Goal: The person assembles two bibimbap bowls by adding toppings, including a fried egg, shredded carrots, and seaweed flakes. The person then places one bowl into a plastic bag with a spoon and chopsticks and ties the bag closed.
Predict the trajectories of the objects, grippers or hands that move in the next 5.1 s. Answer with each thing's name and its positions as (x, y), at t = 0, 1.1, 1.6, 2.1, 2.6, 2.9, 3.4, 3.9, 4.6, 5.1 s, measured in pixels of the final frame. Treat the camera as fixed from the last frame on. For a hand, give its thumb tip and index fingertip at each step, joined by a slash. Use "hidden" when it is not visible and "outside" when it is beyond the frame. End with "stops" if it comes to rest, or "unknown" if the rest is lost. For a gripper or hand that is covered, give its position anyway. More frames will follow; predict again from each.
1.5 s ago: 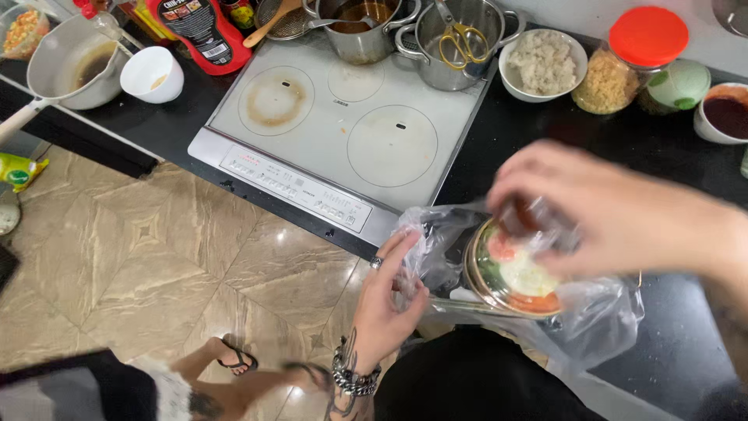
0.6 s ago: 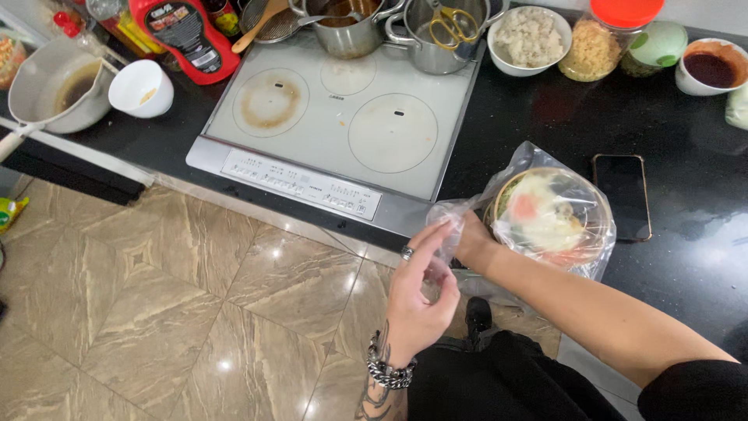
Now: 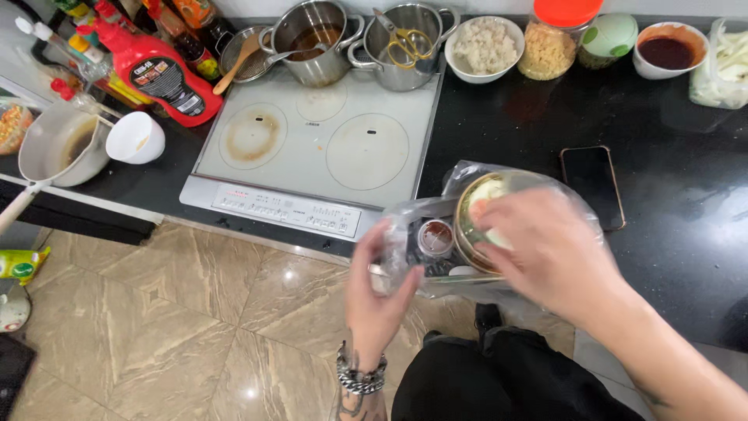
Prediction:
clear plastic bag: (473, 234) (492, 224) (493, 229) (495, 232) (497, 236) (493, 235) (490, 229) (489, 235) (486, 235) (495, 243)
lidded paper bibimbap bowl: (503, 222) (509, 229) (521, 227) stops
left hand: (421, 273)/(387, 224) (450, 177)/(461, 181) (484, 190)/(477, 197) (489, 196)/(485, 192) (493, 195)/(491, 200) (483, 187)/(477, 194) (451, 183)/(447, 188) (474, 214)/(464, 207) (482, 219)/(461, 215) (498, 231)/(503, 226)
right hand: (479, 257)/(480, 232) (503, 195)/(498, 166) (501, 182)/(489, 186) (487, 205)/(482, 206) (500, 217)/(506, 199) (515, 232)/(517, 227) (542, 263)/(553, 271) (527, 191)/(518, 206) (523, 198)/(520, 214) (513, 209)/(504, 179)

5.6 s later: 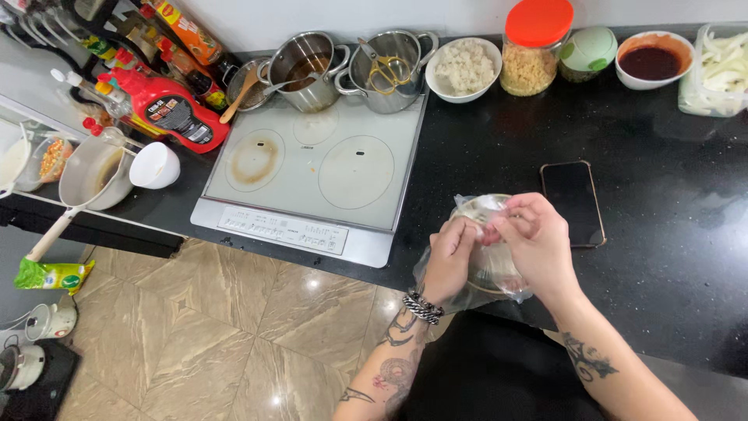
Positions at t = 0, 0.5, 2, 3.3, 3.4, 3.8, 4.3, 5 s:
left hand: (473, 227)/(481, 237) (485, 251)/(488, 250) (478, 240)/(483, 251) (476, 262)/(477, 253) (478, 259)/(477, 251) (476, 257)/(477, 249) (481, 259)/(465, 228) (481, 260)/(484, 248)
right hand: (496, 219)/(499, 206) (495, 223)/(502, 217) (495, 234)/(498, 228) (485, 248)/(482, 240) (487, 252)/(480, 242) (486, 259)/(480, 249) (491, 250)/(483, 247) (489, 243)/(480, 240)

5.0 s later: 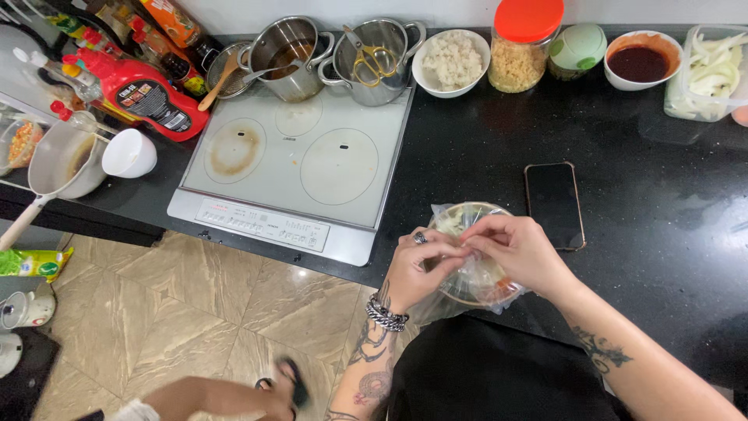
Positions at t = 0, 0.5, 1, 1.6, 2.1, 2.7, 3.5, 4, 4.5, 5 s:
left hand: (462, 261)/(465, 249) (468, 262)/(466, 247) (472, 250)/(462, 241) (469, 249)/(471, 240) (468, 250)/(465, 239) (461, 246)/(462, 243) (468, 244)/(467, 230) (440, 224)/(439, 228) (453, 243)/(440, 234) (453, 220)/(434, 230)
right hand: (471, 243)/(462, 240) (467, 254)/(461, 245) (469, 252)/(464, 244) (469, 260)/(466, 251) (468, 253)/(462, 244) (489, 266)/(467, 246) (489, 250)/(487, 236) (488, 261)/(489, 255) (489, 270)/(483, 251) (508, 267)/(499, 258)

